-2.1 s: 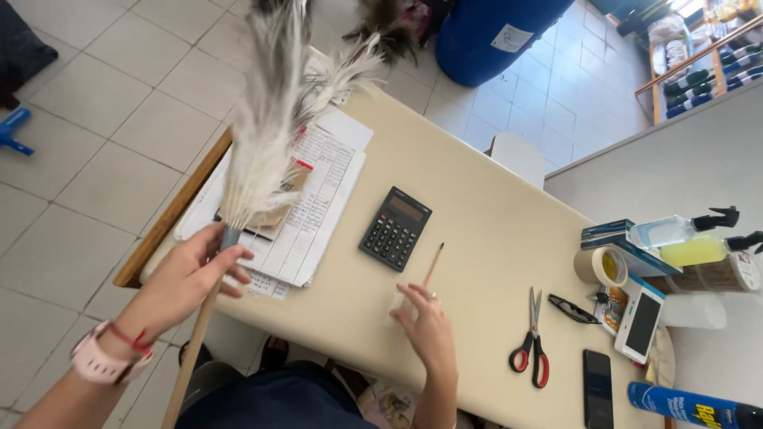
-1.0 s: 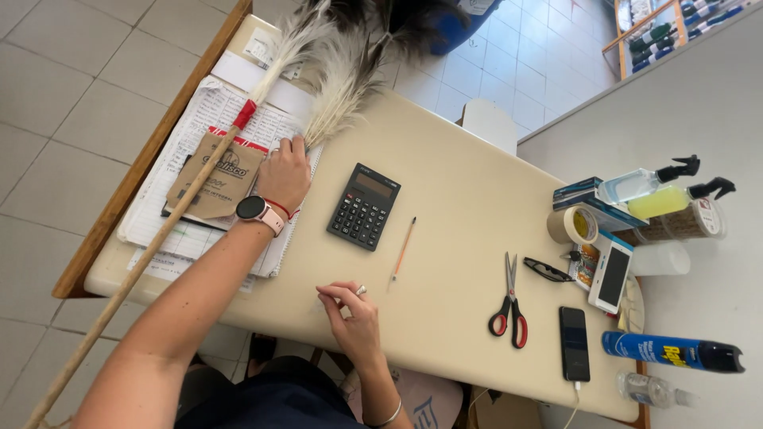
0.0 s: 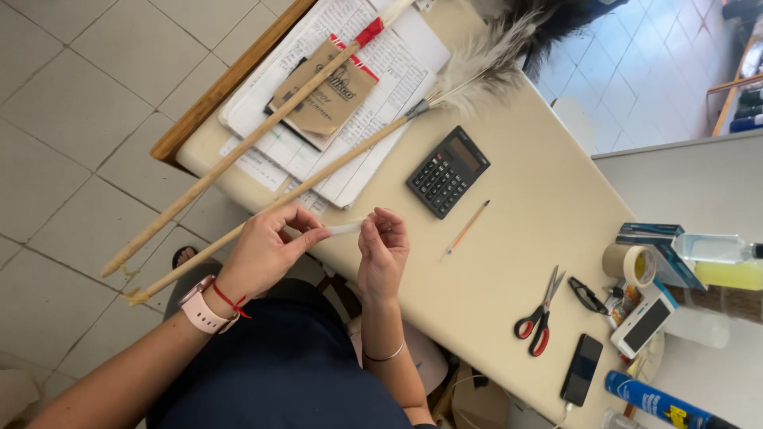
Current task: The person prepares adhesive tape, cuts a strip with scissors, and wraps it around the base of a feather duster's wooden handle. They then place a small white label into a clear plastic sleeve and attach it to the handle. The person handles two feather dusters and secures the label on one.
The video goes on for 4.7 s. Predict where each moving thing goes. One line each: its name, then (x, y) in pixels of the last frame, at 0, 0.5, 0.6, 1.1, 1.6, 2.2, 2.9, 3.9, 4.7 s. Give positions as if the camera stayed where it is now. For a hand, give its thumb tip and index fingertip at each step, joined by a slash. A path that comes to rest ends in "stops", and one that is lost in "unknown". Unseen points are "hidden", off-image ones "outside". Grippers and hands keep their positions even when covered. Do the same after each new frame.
white label with clear plastic sleeve: (345, 228) (213, 299) (174, 312) (73, 338) (8, 368) (9, 389) (18, 382) (17, 387) outside
left hand: (329, 231)/(323, 230) (209, 289)/(217, 291) (174, 299)/(183, 304) (50, 341)/(57, 334) (10, 355)/(14, 362) (12, 344)/(25, 351) (9, 374)/(16, 374) outside outside
right hand: (368, 222)/(378, 210) (242, 269)/(259, 249) (232, 276)/(238, 262) (92, 342)/(126, 330) (37, 351)/(19, 359) (47, 389)/(44, 402) (21, 387)/(40, 375) (25, 385)/(40, 386) outside

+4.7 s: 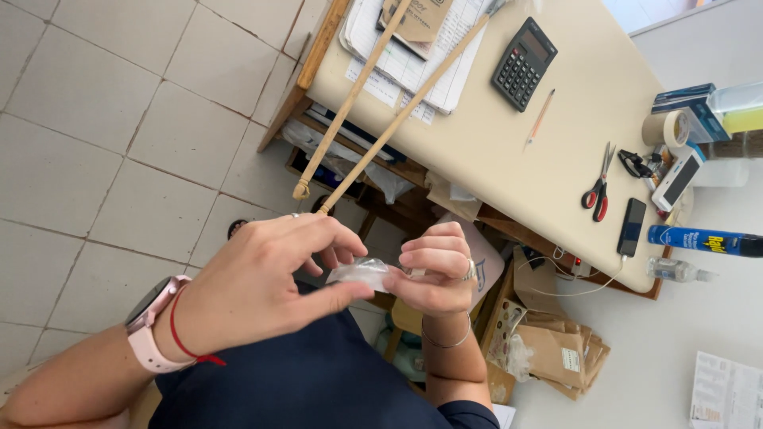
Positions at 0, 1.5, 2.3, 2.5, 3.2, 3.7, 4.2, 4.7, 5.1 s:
white label with clear plastic sleeve: (361, 275) (438, 213) (472, 166) (472, 160) (476, 161) (477, 153) (474, 151) stops
left hand: (368, 290)/(355, 261) (428, 197)/(425, 195) (475, 133)/(469, 147) (473, 141)/(471, 136) (469, 147)/(468, 124) (482, 134)/(478, 141) (466, 148)/(472, 138) (469, 141)/(470, 130) (469, 126)/(469, 131)
right hand: (387, 267)/(387, 283) (448, 223)/(449, 229) (481, 173)/(486, 171) (477, 171)/(480, 171) (478, 169)/(481, 169) (478, 166)/(481, 165) (474, 158)/(481, 159) (478, 156)/(482, 157) (473, 161)/(474, 162)

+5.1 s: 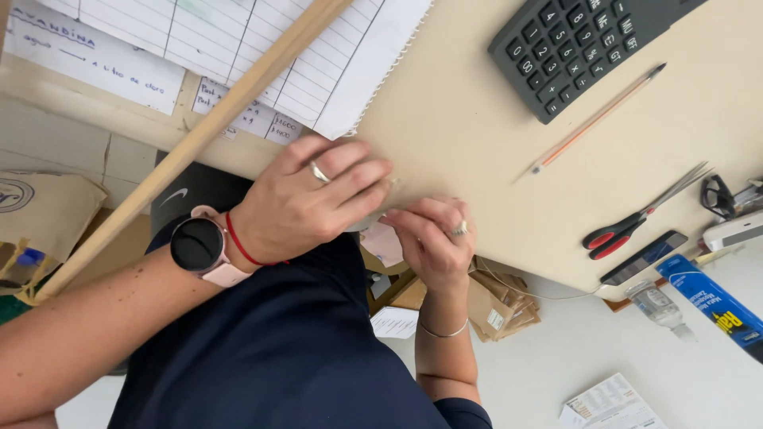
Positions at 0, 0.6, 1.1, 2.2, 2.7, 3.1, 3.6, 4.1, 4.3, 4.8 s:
white label with clear plastic sleeve: (373, 216) (381, 207) (371, 210) (372, 201) (342, 259) (186, 384) outside outside outside outside
left hand: (377, 180)/(384, 181) (355, 215)/(358, 209) (356, 211)/(337, 209) (354, 209)/(320, 213) (346, 277)/(313, 245) (165, 419)/(159, 415) outside outside outside outside
right hand: (394, 212)/(393, 214) (396, 214)/(400, 222) (391, 215)/(398, 225) (406, 191)/(428, 204) (351, 256)/(378, 229) (202, 372)/(244, 321) outside outside outside outside

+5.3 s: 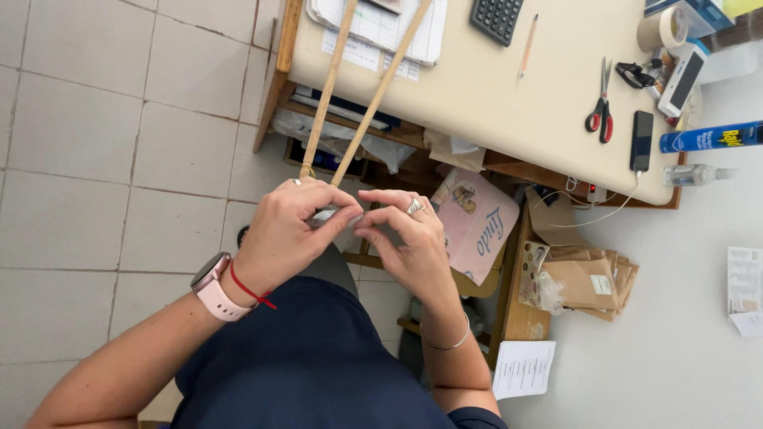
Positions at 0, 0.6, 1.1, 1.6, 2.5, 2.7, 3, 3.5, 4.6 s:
white label with clear plastic sleeve: (337, 217) (350, 224) (340, 224) (351, 221) (384, 229) (388, 231) (390, 236) (383, 218) (387, 219)
left hand: (355, 207)/(358, 216) (357, 202)/(355, 211) (341, 210)/(335, 216) (356, 198)/(354, 208) (370, 222)/(374, 221) (373, 224)/(385, 224) (378, 225)/(385, 226) (374, 235)/(374, 227) (387, 223)/(381, 216)
right hand: (352, 227)/(359, 227) (339, 238)/(349, 233) (332, 238)/(333, 232) (336, 236)/(335, 233) (392, 235)/(370, 235) (396, 236)/(370, 228) (406, 250)/(372, 252) (393, 231)/(372, 209) (394, 231)/(383, 202)

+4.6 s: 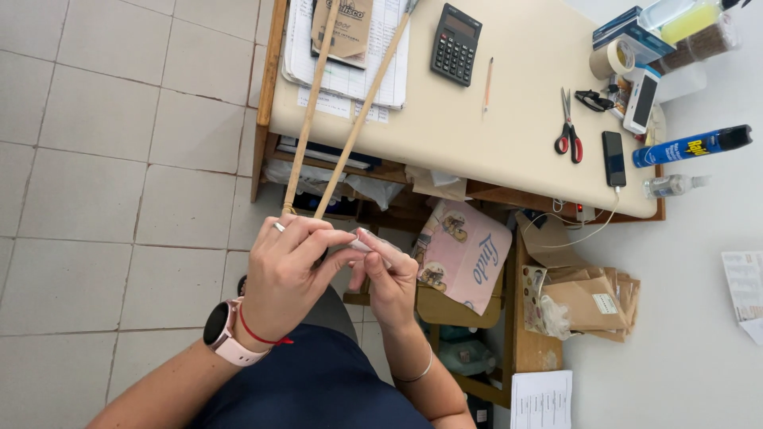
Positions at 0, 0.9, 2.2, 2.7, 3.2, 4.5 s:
feather duster with gray band: (410, 6) (410, 6) (410, 6) (410, 6) outside outside
white label with clear plastic sleeve: (359, 244) (322, 244) (310, 254) (319, 233) (323, 230) (324, 209)
left hand: (357, 247)/(350, 241) (308, 247)/(306, 249) (306, 246)/(301, 243) (325, 222)/(323, 214) (319, 229)/(316, 226) (313, 232)/(314, 243)
right hand: (369, 256)/(357, 231) (334, 249)/(333, 252) (314, 246)/(313, 238) (329, 224)/(321, 218) (333, 205)/(320, 203) (335, 193)/(340, 183)

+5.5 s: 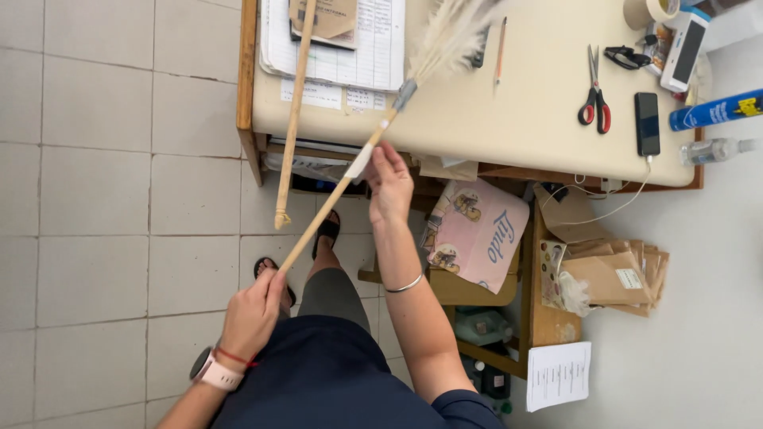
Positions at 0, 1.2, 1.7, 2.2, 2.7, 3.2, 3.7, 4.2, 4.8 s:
feather duster with gray band: (405, 94) (351, 226) (337, 244) (323, 244) (321, 245) (328, 220) (346, 243) (349, 245) (332, 246)
white label with clear plastic sleeve: (360, 162) (318, 271) (307, 283) (305, 270) (312, 258) (327, 221) (347, 240) (354, 239) (331, 246)
left hand: (281, 277)/(283, 288) (319, 289)/(320, 282) (322, 269)/(334, 274) (311, 247)/(327, 261) (302, 226)/(330, 215) (296, 256)/(311, 287) (311, 278)/(310, 306) (314, 281)/(308, 308) (318, 253)/(324, 281)
right hand: (375, 152)/(381, 144) (332, 244)/(352, 224) (342, 250)/(339, 214) (352, 214)/(349, 169) (333, 222)/(329, 169) (338, 216)/(320, 197) (367, 225)/(348, 217) (376, 225)/(361, 216) (353, 223)/(346, 195)

